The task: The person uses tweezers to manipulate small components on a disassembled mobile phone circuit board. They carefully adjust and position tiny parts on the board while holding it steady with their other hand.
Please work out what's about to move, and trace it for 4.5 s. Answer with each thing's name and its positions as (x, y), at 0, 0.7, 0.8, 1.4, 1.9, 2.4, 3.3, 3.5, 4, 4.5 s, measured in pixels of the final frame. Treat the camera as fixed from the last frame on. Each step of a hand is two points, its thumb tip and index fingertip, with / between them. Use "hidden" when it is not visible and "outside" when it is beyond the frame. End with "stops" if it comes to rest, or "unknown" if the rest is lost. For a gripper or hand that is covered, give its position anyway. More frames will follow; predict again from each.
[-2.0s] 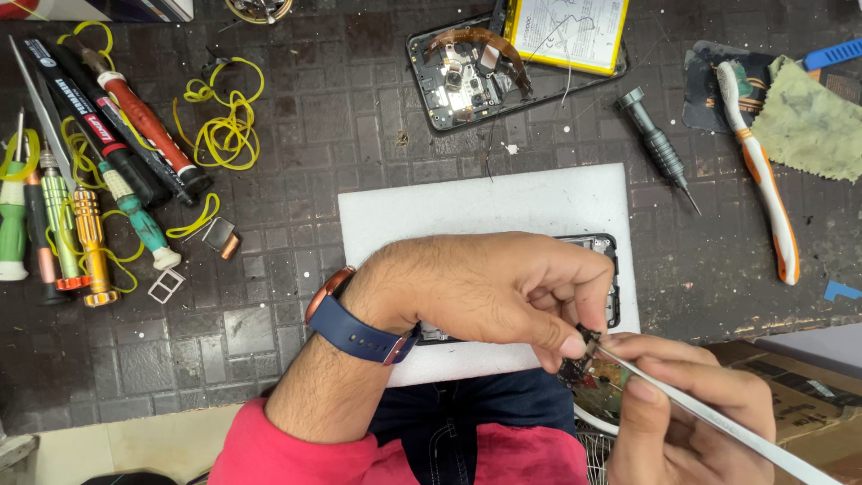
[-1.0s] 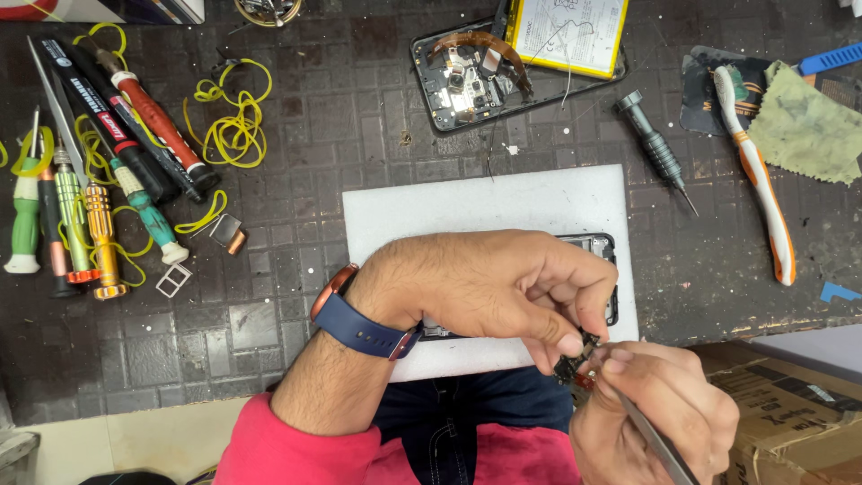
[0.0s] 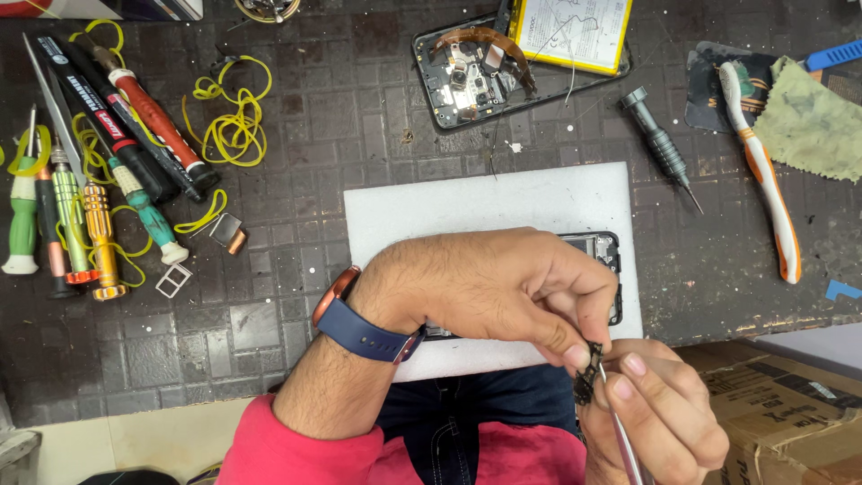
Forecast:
silver metal tweezers: (622, 436) (602, 440) (602, 438) (641, 432) (749, 389) (772, 356) (741, 403) (738, 404) (719, 421) (730, 404)
small black circuit board: (587, 373) (575, 383) (574, 385) (583, 392) (580, 394) (581, 383) (591, 370) (590, 369) (591, 369) (583, 378)
left hand: (583, 365)/(591, 347) (573, 371)/(576, 354) (572, 375)/(578, 357) (579, 382)/(587, 359) (574, 383)/(583, 364) (585, 376)/(599, 355) (593, 361)/(602, 343) (594, 363)/(603, 345) (588, 363)/(593, 341) (579, 374)/(586, 349)
right hand: (595, 371)/(621, 384) (584, 380)/(608, 390) (581, 389)/(608, 397) (604, 387)/(631, 392) (650, 377)/(659, 359) (709, 355)/(694, 348) (662, 353)/(682, 369) (656, 356)/(681, 366) (647, 355)/(680, 371) (642, 373)/(663, 380)

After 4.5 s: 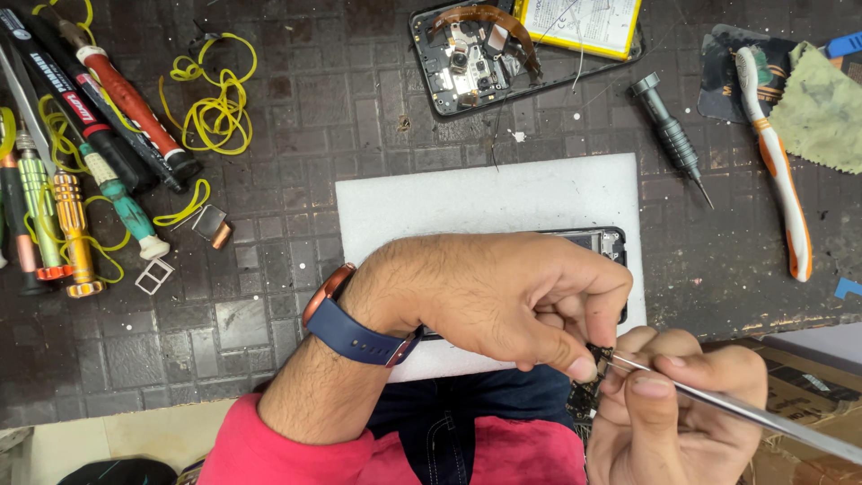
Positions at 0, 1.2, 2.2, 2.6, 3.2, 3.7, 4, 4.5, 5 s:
silver metal tweezers: (741, 410) (719, 429) (755, 375) (740, 425) (664, 432) (706, 421) (700, 427) (698, 427) (755, 433)
small black circuit board: (589, 383) (593, 377) (592, 379) (596, 376) (597, 368) (599, 374) (599, 374) (599, 376) (587, 335)
left hand: (586, 378)/(592, 351) (597, 369)/(602, 346) (594, 378)/(598, 352) (597, 368)/(597, 341) (597, 360)/(594, 331) (600, 363)/(595, 339) (602, 362)/(599, 339) (599, 366)/(596, 339) (608, 323)/(634, 334)
right hand: (649, 375)/(670, 382) (647, 368)/(681, 370) (654, 354)/(656, 358) (639, 364)/(665, 368) (632, 360)/(662, 371) (653, 362)/(683, 380) (642, 370)/(671, 382) (641, 366)/(667, 381) (681, 409)/(666, 381)

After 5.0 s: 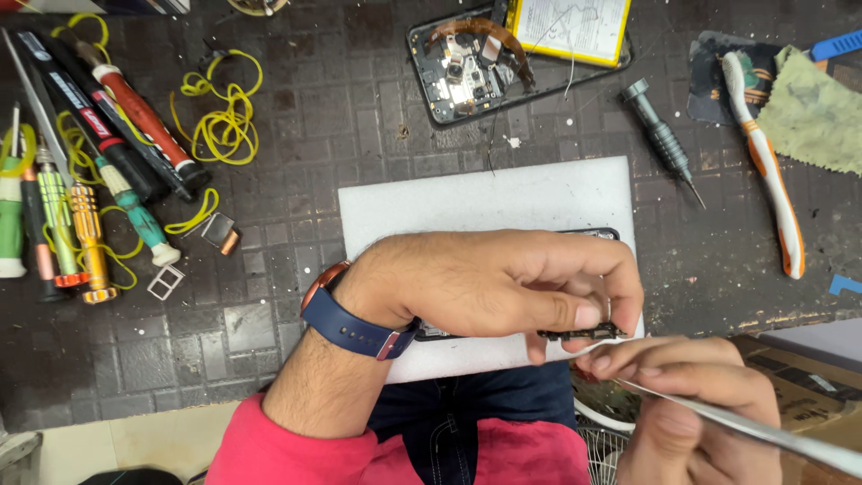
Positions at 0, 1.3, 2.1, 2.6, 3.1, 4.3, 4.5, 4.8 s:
silver metal tweezers: (748, 427) (784, 359) (786, 355) (774, 358) (778, 329) (785, 344) (778, 345) (766, 358)
small black circuit board: (582, 331) (591, 279) (588, 284) (592, 281) (583, 286) (596, 294) (595, 293) (601, 287)
left hand: (602, 319)/(628, 331) (595, 259)/(630, 271) (595, 261)/(622, 268) (603, 257)/(622, 260) (595, 257)/(612, 264) (608, 267)/(627, 272) (605, 265)/(621, 270) (609, 262)/(628, 259)
right hand: (674, 403)/(660, 377) (683, 342)/(659, 298) (689, 331)/(663, 294) (667, 306)/(703, 274) (657, 295)/(674, 299) (690, 310)/(697, 305) (679, 309)/(690, 301) (674, 299)/(682, 302)

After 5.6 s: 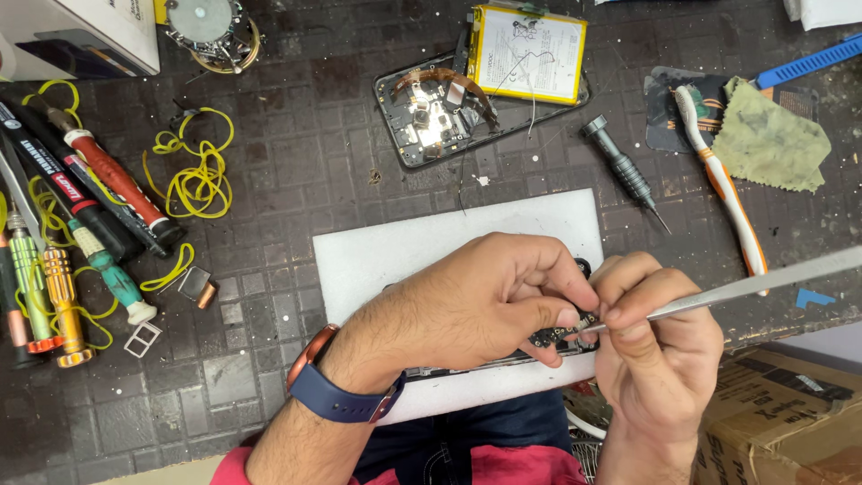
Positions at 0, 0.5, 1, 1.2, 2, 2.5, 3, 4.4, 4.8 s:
silver metal tweezers: (721, 294) (735, 320) (736, 384) (744, 386) (759, 408) (746, 406) (752, 348) (742, 392) (740, 374)
small black circuit board: (562, 330) (569, 325) (588, 344) (585, 348) (583, 347) (581, 349) (583, 347) (591, 345) (590, 335)
left hand: (573, 312)/(589, 306) (582, 303)/(593, 303) (591, 338)/(615, 329) (583, 344)/(595, 336) (582, 340)/(590, 329) (584, 338)/(593, 330) (586, 335)/(595, 327) (592, 337)/(599, 327) (590, 329)/(594, 319)
right hand: (624, 323)/(615, 324) (658, 322)/(651, 322) (686, 379)/(684, 353) (693, 380)/(688, 356) (665, 384)/(666, 353) (657, 382)/(658, 350) (666, 350)/(646, 338) (675, 377)/(669, 355) (674, 357)/(670, 339)

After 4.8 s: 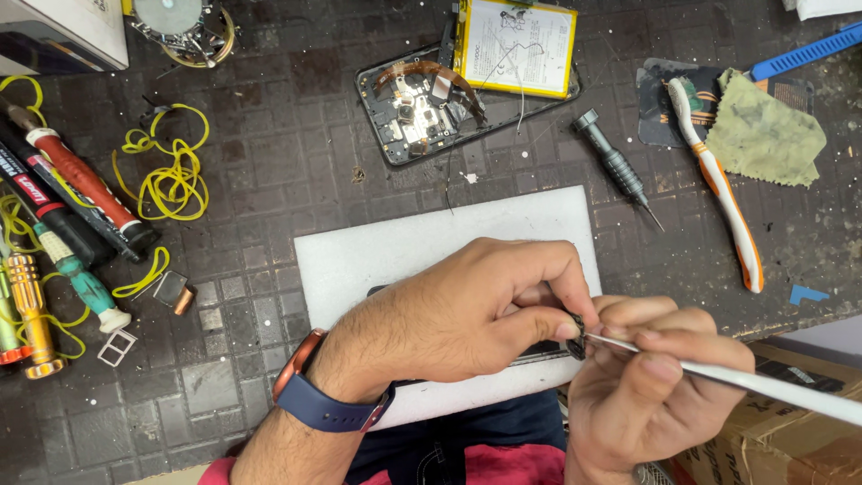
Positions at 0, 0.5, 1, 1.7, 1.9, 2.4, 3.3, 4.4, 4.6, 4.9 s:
silver metal tweezers: (727, 376) (716, 382) (714, 377) (713, 379) (706, 341) (699, 311) (720, 339) (722, 427) (725, 437) (734, 395)
left hand: (575, 330)/(580, 320) (568, 331)/(576, 321) (570, 326)/(581, 315) (572, 329)/(579, 317) (566, 329)/(574, 322) (566, 335)/(576, 329) (571, 338)/(587, 330) (574, 331)/(604, 327) (571, 328)/(607, 319) (576, 366)/(613, 308)
right hand: (660, 359)/(657, 339) (642, 337)/(641, 334) (649, 347)/(657, 338) (644, 346)/(639, 336) (646, 325)/(620, 324) (650, 322)/(618, 317) (659, 339)/(629, 336) (637, 370)/(631, 350) (630, 366)/(622, 351) (629, 337)/(620, 334)

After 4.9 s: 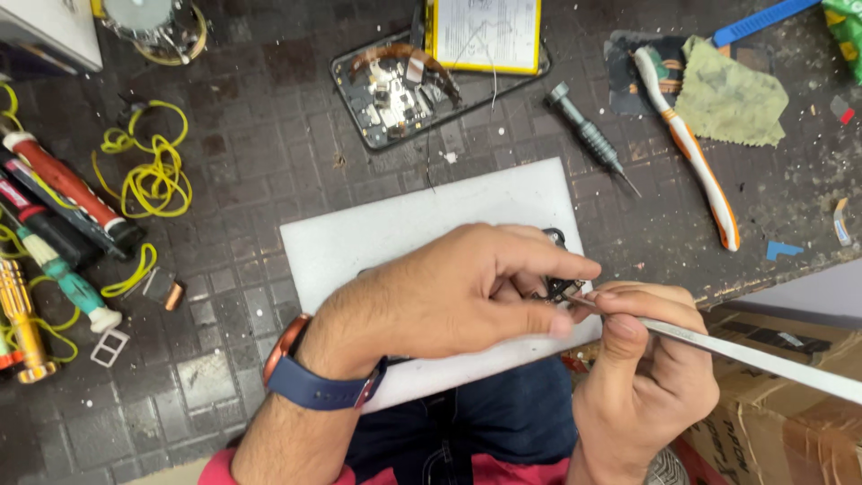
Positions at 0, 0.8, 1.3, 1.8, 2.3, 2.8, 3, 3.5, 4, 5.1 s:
silver metal tweezers: (721, 346) (688, 291) (699, 323) (710, 293) (714, 287) (713, 350) (710, 349) (711, 317) (705, 330) (754, 264)
small black circuit board: (559, 292) (542, 308) (536, 283) (542, 271) (547, 276) (547, 283) (545, 282) (539, 281) (541, 282) (563, 255)
left hand: (569, 330)/(602, 274) (552, 328)/(595, 278) (556, 299)/(571, 280) (560, 289)/(571, 277) (562, 300)/(577, 289) (566, 304)/(570, 275) (567, 303)/(570, 271) (562, 296)/(555, 282) (547, 280)/(528, 278) (576, 270)/(573, 238)
right hand: (619, 300)/(610, 299) (616, 288)/(597, 298) (612, 298)/(605, 297) (621, 278)/(606, 284) (634, 289)/(607, 291) (631, 317)/(620, 301) (628, 313)/(620, 301) (620, 301)/(615, 291) (601, 299)/(609, 296) (722, 261)/(683, 271)

